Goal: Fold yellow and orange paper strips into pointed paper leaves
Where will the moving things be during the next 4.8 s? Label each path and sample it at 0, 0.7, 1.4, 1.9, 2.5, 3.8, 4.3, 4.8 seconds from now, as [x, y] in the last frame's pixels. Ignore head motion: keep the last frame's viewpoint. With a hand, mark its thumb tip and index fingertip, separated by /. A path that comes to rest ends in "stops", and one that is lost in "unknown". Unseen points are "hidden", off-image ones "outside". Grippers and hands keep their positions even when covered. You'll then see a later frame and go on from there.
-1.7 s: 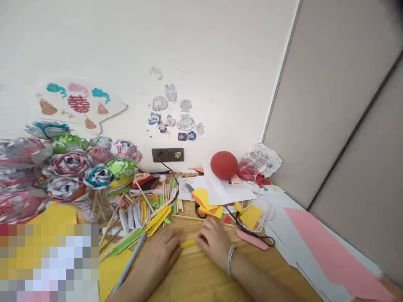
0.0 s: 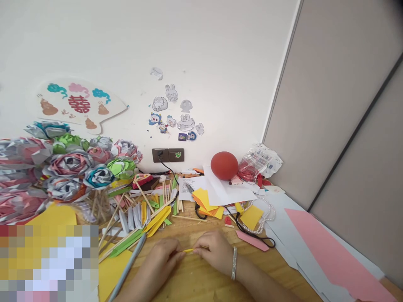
narrow folded yellow paper leaf: [188, 251] [191, 250] [190, 241] [173, 222] [161, 216] [159, 222] stops
yellow paper strip: hidden hidden hidden hidden [208, 207] [187, 250] [187, 249] [190, 248]
left hand: [182, 250]/[177, 261] [181, 248]/[180, 259] [181, 245]/[175, 256] [161, 229]/[165, 234] [159, 232]/[161, 222] unknown
right hand: [191, 250]/[192, 255] [194, 246]/[195, 254] [197, 236]/[197, 245] [201, 237]/[195, 235] [214, 223]/[206, 217] [200, 252]/[193, 251] [194, 255]/[191, 249] [197, 250]/[195, 246]

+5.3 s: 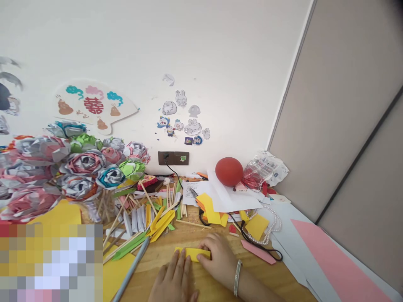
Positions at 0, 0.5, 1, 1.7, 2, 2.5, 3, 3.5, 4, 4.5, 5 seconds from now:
left hand: [188, 287]/[191, 259] [189, 289]/[191, 259] [188, 289]/[191, 260] [190, 290]/[193, 260] [189, 294]/[191, 259] [172, 254]/[180, 238] [188, 263]/[187, 276] [178, 286]/[190, 299] [185, 273]/[189, 284] [190, 267]/[189, 274] [188, 268]/[189, 273]
right hand: [201, 256]/[200, 254] [200, 255]/[202, 253] [200, 257]/[203, 253] [208, 266]/[211, 249] [205, 263]/[210, 247] [198, 267]/[202, 250] [200, 266]/[195, 264] [200, 281]/[198, 280] [197, 281]/[197, 274] [196, 273]/[197, 271] [197, 269]/[198, 269]

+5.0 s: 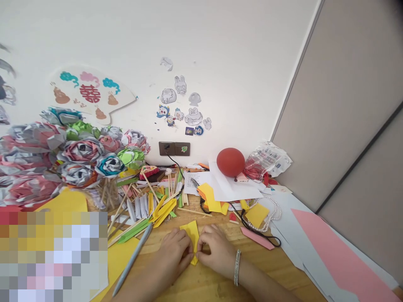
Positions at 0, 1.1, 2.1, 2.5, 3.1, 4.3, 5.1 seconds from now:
yellow paper strip: [192, 240] [193, 242] [191, 250] [186, 238] [195, 244] [197, 240] [198, 242]
left hand: [189, 251]/[190, 256] [190, 251]/[190, 255] [177, 241]/[193, 231] [180, 241]/[187, 228] [182, 256]/[190, 263] [194, 253]/[190, 253] [192, 255]/[190, 253]
right hand: [198, 252]/[199, 252] [208, 254]/[202, 253] [200, 269]/[202, 266] [196, 265]/[193, 253] [200, 258]/[201, 258] [201, 251]/[202, 250] [212, 252]/[211, 254]

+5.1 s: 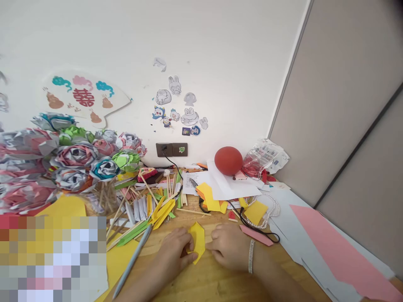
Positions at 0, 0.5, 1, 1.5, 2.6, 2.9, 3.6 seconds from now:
left hand: [192, 255]/[190, 253] [190, 248]/[186, 249] [182, 240]/[191, 230] [183, 243]/[188, 243] [184, 240]/[184, 248] [184, 236]/[184, 242] [182, 235]/[184, 238]
right hand: [212, 251]/[211, 253] [202, 270]/[199, 271] [193, 274]/[197, 255] [205, 245]/[205, 235] [203, 237]/[208, 237] [205, 234]/[208, 236] [209, 238]/[200, 242]

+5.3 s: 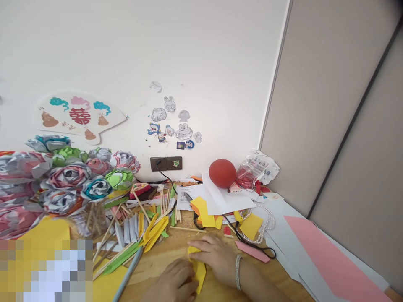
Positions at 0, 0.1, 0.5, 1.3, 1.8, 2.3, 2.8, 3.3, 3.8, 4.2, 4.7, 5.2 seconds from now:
yellow paper strip: [198, 268] [197, 268] [192, 262] [188, 261] [188, 261] [186, 262] [188, 261] [189, 261] [188, 262] [190, 266] stops
right hand: [202, 260]/[188, 256] [201, 260]/[189, 258] [201, 260]/[196, 250] [197, 263]/[201, 261] [197, 261]/[200, 262] [193, 261]/[192, 259] [207, 263]/[197, 268] [197, 268]/[196, 262] [196, 261]/[197, 263] [192, 270]/[192, 263] [189, 273]/[189, 267] [191, 269]/[191, 269]

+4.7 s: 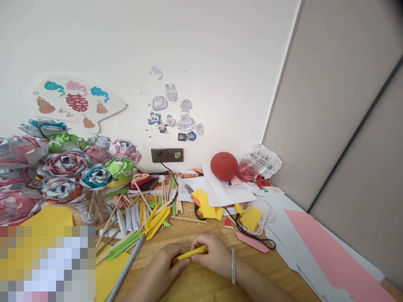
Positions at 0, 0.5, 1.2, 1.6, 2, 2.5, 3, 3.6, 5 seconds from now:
yellow paper strip: [191, 253] [191, 255] [190, 258] [190, 254] [189, 253] [189, 252] [190, 247] [190, 251] [182, 230]
left hand: [187, 261]/[190, 261] [186, 256]/[182, 269] [187, 253]/[179, 269] [190, 251]/[183, 263] [190, 254]/[186, 257] [187, 253]/[186, 253] [184, 249]/[188, 239] [186, 248]/[178, 259] [166, 233]/[161, 248]
right hand: [190, 260]/[190, 255] [192, 257]/[192, 257] [193, 256]/[191, 257] [194, 252]/[189, 256] [196, 253]/[188, 253] [193, 253]/[189, 250] [192, 250]/[189, 239] [192, 256]/[192, 255] [205, 233]/[198, 226]

